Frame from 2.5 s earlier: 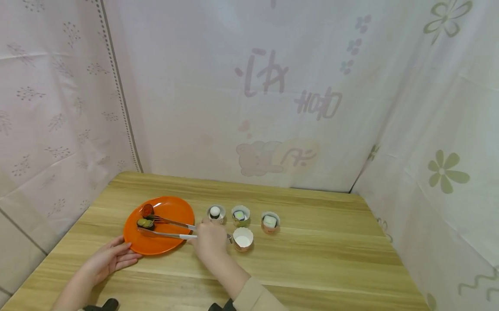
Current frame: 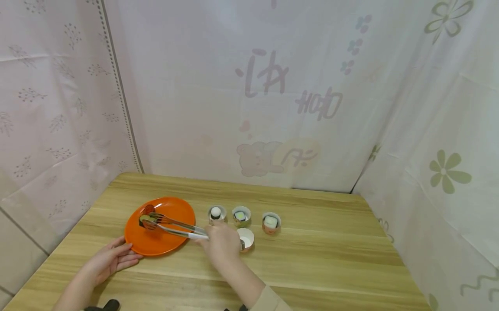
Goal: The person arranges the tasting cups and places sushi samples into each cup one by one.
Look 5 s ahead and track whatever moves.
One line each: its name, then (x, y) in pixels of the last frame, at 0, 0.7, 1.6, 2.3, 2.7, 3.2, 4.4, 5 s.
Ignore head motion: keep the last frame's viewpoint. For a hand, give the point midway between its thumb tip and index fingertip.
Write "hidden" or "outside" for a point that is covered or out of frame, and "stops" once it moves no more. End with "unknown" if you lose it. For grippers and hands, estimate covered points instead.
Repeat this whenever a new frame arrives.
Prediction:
metal tongs with white grips: (191, 231) (201, 230) (217, 231) (231, 232) (239, 232) (249, 237) (261, 247) (262, 249)
green-topped sushi piece: (147, 221) (155, 216) (171, 217) (184, 214) (191, 213) (201, 216) (213, 226) (214, 230)
right hand: (208, 237) (219, 235) (236, 238) (250, 240) (260, 242) (269, 244) (281, 256) (281, 259)

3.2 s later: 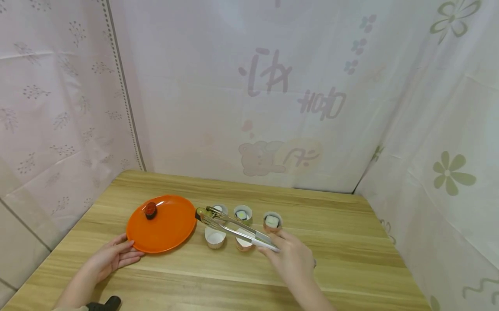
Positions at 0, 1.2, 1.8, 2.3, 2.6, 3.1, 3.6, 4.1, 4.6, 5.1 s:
metal tongs with white grips: (251, 236) (263, 246) (263, 248) (263, 248) (263, 248) (261, 247) (258, 243) (250, 236) (240, 227) (225, 220)
green-topped sushi piece: (203, 214) (215, 225) (215, 229) (219, 239) stops
right hand: (271, 244) (283, 255) (282, 258) (282, 258) (282, 258) (279, 256) (275, 250) (267, 240) (258, 234) (243, 225)

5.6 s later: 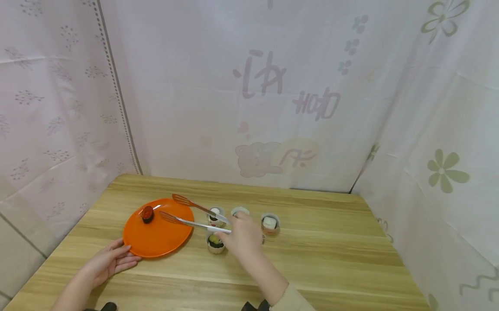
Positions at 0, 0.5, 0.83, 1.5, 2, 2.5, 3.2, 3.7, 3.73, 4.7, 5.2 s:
metal tongs with white grips: (212, 221) (201, 221) (194, 222) (186, 226) (182, 227) (181, 228) stops
right hand: (229, 228) (217, 228) (211, 231) (203, 234) (199, 237) (198, 239) stops

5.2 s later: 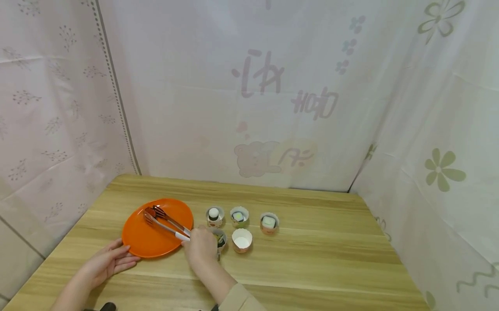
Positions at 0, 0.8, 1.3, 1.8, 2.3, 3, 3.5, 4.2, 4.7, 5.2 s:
metal tongs with white grips: (181, 232) (184, 233) (188, 234) (191, 231) (195, 229) (207, 229) (217, 231) (232, 230) (242, 232) (253, 234)
red roe sushi piece: (150, 213) (152, 215) (154, 215) (156, 212) (157, 208) (165, 207) (173, 208) (187, 206) (197, 208) (206, 210)
right hand: (196, 242) (200, 245) (204, 245) (208, 241) (211, 237) (224, 237) (233, 237) (248, 237) (260, 239) (270, 240)

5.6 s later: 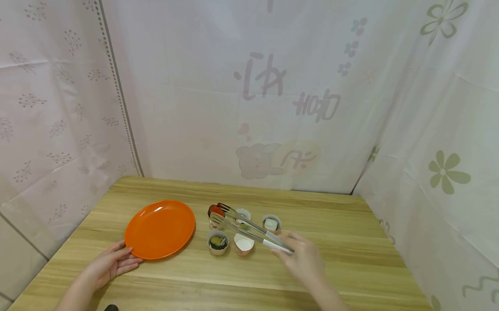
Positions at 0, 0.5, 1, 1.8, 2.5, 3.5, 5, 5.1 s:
metal tongs with white grips: (265, 238) (278, 242) (288, 248) (296, 257) (296, 260) (296, 259) (310, 250) (312, 248)
red roe sushi piece: (216, 213) (227, 216) (237, 223) (245, 235) (246, 237) (245, 247) stops
right hand: (283, 246) (295, 249) (305, 256) (314, 265) (314, 267) (314, 267) (325, 259) (328, 258)

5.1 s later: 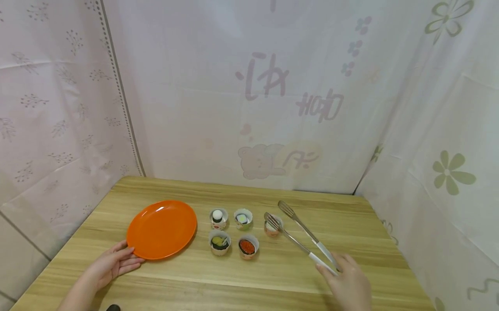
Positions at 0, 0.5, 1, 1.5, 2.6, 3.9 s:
metal tongs with white grips: (314, 249) (326, 245) stops
right hand: (330, 259) (343, 257) (346, 257) (345, 258) (341, 254) (340, 259)

